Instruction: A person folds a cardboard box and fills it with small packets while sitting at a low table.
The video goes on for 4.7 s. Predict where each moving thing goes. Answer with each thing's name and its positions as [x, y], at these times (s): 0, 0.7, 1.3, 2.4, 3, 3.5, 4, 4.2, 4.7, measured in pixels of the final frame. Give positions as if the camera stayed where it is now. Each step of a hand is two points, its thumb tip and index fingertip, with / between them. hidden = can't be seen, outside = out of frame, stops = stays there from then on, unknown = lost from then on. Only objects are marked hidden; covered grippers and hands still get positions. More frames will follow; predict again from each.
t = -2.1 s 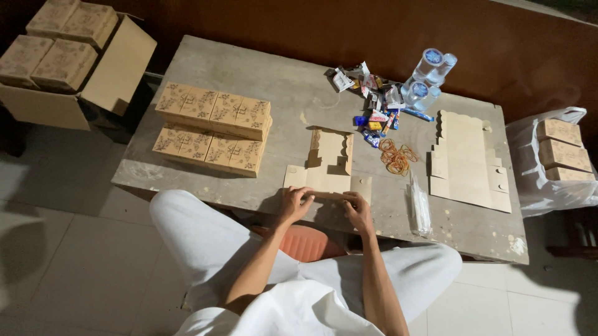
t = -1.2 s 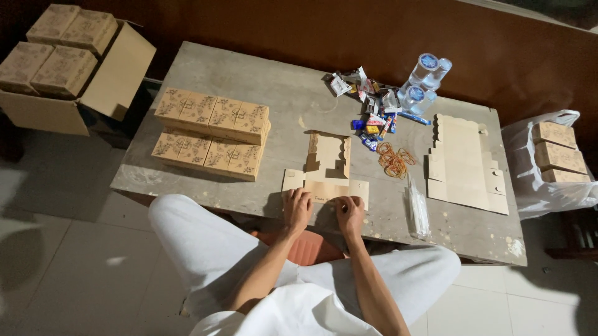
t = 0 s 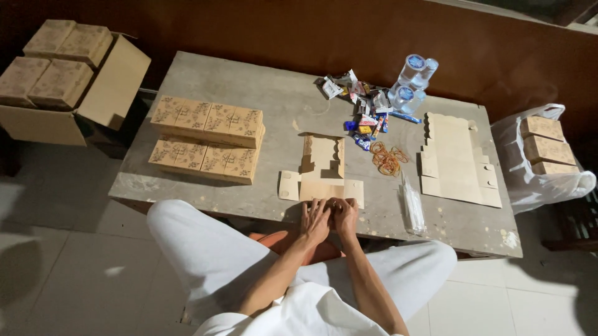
left hand: [327, 224]/[328, 212] [316, 215]/[317, 206] [307, 219]/[306, 208] [305, 215]/[306, 206] [307, 213]/[295, 193] [310, 207]/[302, 199] [339, 209]/[337, 185] [337, 210]/[339, 192] [338, 218]/[335, 214]
right hand: [337, 205]/[332, 200] [338, 204]/[332, 198] [317, 205]/[311, 200] [339, 215]/[335, 207] [351, 202]/[360, 196] [345, 200]/[344, 196] [356, 201]/[365, 196] [354, 200]/[364, 196] [351, 203]/[364, 200]

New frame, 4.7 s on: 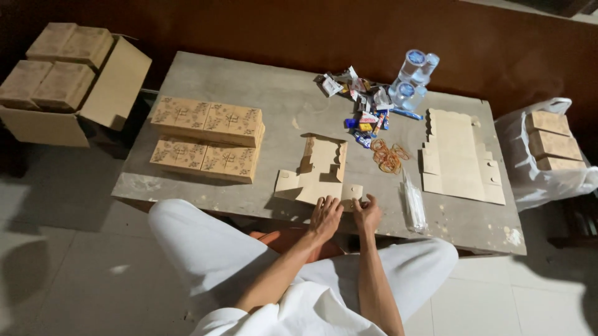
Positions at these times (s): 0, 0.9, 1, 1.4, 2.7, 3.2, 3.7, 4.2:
left hand: [340, 214]/[338, 210] [342, 211]/[326, 197] [341, 211]/[328, 197] [339, 203]/[338, 194] [339, 197]/[340, 194] [341, 198]/[340, 194] stops
right hand: [354, 199]/[367, 196] [355, 198]/[356, 200] [353, 198]/[355, 199] [342, 202]/[349, 198] stops

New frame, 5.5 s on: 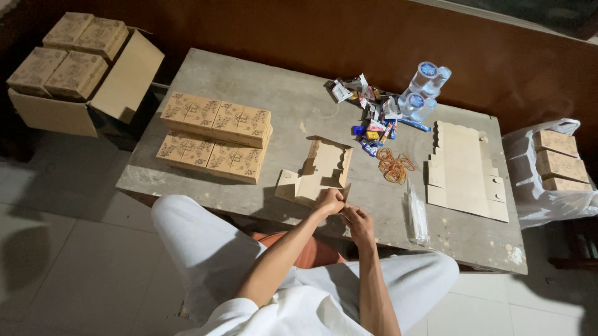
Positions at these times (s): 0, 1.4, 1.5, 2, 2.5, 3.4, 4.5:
left hand: [343, 205]/[345, 201] [306, 193]/[300, 183] [308, 196]/[302, 190] [305, 195]/[302, 196] [302, 193]/[298, 195] stops
right hand: [346, 203]/[345, 207] [344, 208]/[349, 203] [344, 209]/[349, 203] [347, 209]/[353, 199] [310, 204]/[312, 204] [308, 192]/[311, 197] [306, 200]/[306, 202]

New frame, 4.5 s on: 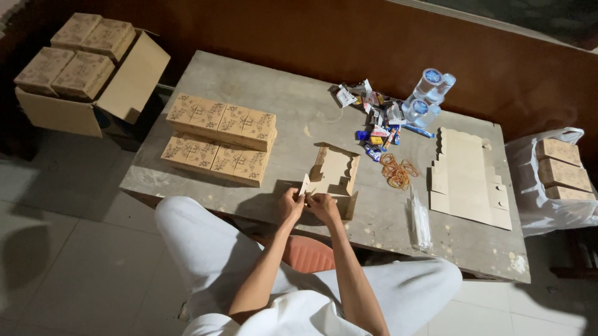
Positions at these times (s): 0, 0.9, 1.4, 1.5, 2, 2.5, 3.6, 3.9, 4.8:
left hand: [304, 194]/[300, 190] [309, 200]/[302, 195] [308, 202]/[299, 197] [308, 202]/[299, 197] [307, 205]/[305, 199] [312, 201]/[308, 195] [307, 202]/[307, 199] [307, 203]/[305, 200] [320, 192]/[327, 171]
right hand: [309, 199]/[309, 202] [312, 202]/[312, 204] [310, 201]/[312, 205] [313, 203]/[312, 203] [312, 207]/[314, 202] [313, 208]/[313, 200] [315, 209]/[310, 201] [314, 206]/[310, 199] [349, 205]/[354, 187]

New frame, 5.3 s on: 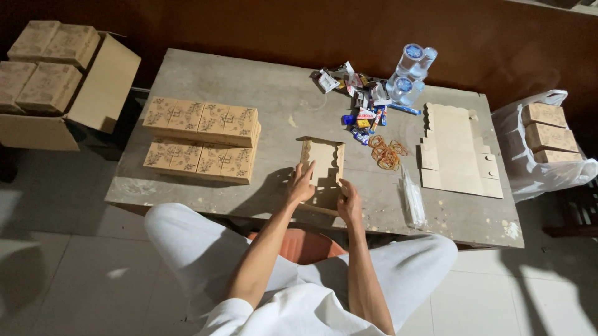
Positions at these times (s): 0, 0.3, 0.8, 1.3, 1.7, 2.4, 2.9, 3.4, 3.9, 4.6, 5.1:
left hand: [312, 186]/[316, 163] [313, 185]/[311, 176] [310, 186]/[312, 174] [303, 184]/[305, 179] [300, 180]/[300, 169] [303, 181]/[302, 171] [306, 185]/[304, 173] [306, 186]/[306, 178] [299, 187]/[297, 178] stops
right hand: [343, 194]/[341, 177] [343, 194]/[339, 178] [341, 194]/[342, 177] [341, 191]/[345, 179] [345, 188]/[348, 179] [346, 189]/[351, 177] [307, 179]/[309, 181] [305, 183]/[305, 188] stops

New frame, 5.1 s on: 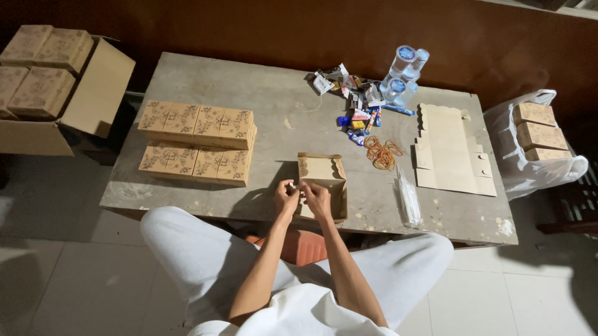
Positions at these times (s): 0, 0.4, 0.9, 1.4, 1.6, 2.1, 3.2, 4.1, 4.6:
left hand: [298, 189]/[294, 181] [298, 190]/[291, 183] [300, 188]/[292, 183] [299, 190]/[294, 186] [300, 188]/[294, 186] [299, 189]/[296, 185] [293, 189]/[292, 190] [334, 185]/[328, 186] [330, 187]/[332, 190]
right hand: [303, 184]/[301, 190] [301, 186]/[301, 186] [300, 186]/[300, 190] [299, 189]/[300, 192] [300, 188]/[301, 191] [305, 189]/[302, 190] [337, 191]/[342, 191] [336, 193]/[335, 191] [340, 193]/[333, 194]

